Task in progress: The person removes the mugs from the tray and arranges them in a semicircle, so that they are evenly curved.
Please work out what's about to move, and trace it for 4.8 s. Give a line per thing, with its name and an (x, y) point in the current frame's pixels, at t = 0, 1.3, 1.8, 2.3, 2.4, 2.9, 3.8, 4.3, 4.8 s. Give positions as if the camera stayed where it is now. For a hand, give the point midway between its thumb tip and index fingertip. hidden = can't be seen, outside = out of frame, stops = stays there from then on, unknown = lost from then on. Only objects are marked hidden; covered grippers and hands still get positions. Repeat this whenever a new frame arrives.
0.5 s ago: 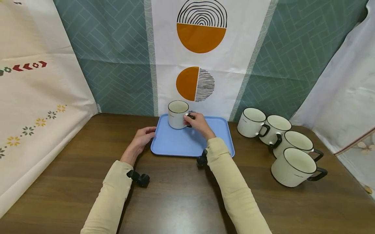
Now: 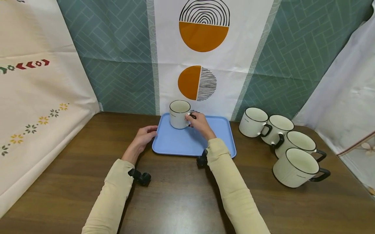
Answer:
cream mug with black rim: (180, 114) (186, 119) (199, 128) (215, 154) (221, 158) (245, 167) (266, 181) hidden hidden
right hand: (184, 118) (200, 118) (216, 129) (236, 153) (241, 158) (268, 167) (290, 189) unknown

